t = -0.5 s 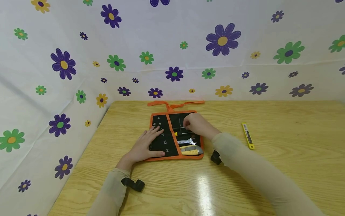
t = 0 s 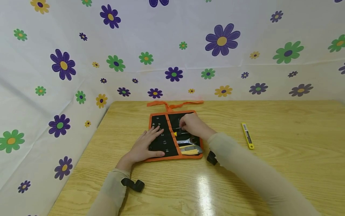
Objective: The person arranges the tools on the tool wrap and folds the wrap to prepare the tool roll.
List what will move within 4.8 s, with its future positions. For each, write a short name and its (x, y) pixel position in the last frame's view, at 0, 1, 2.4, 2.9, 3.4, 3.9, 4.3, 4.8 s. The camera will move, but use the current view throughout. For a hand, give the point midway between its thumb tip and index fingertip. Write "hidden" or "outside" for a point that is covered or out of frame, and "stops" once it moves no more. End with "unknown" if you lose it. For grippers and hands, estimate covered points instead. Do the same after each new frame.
yellow blade case: (247, 136) (247, 136) (215, 124) (187, 118) (181, 119) (180, 120) (179, 120) (176, 122)
right hand: (181, 128) (229, 121) (219, 111) (195, 112) (190, 115) (188, 117) (187, 117) (182, 120)

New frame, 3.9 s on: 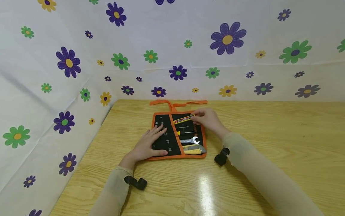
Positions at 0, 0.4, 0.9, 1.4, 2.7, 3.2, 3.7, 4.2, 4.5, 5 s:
yellow blade case: (184, 119) (183, 119) (179, 121) (175, 122) (177, 124) stops
right hand: (192, 117) (190, 117) (185, 119) (179, 121) (196, 130) (197, 142) (195, 151) (195, 152) (195, 148) (198, 141)

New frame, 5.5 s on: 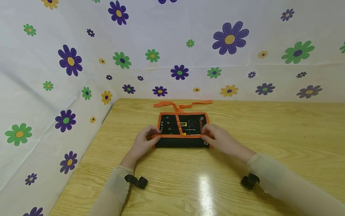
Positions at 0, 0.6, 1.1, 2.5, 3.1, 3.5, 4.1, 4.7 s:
right hand: (202, 136) (201, 139) (201, 143) (201, 131) (200, 131) (201, 137) (200, 133) unknown

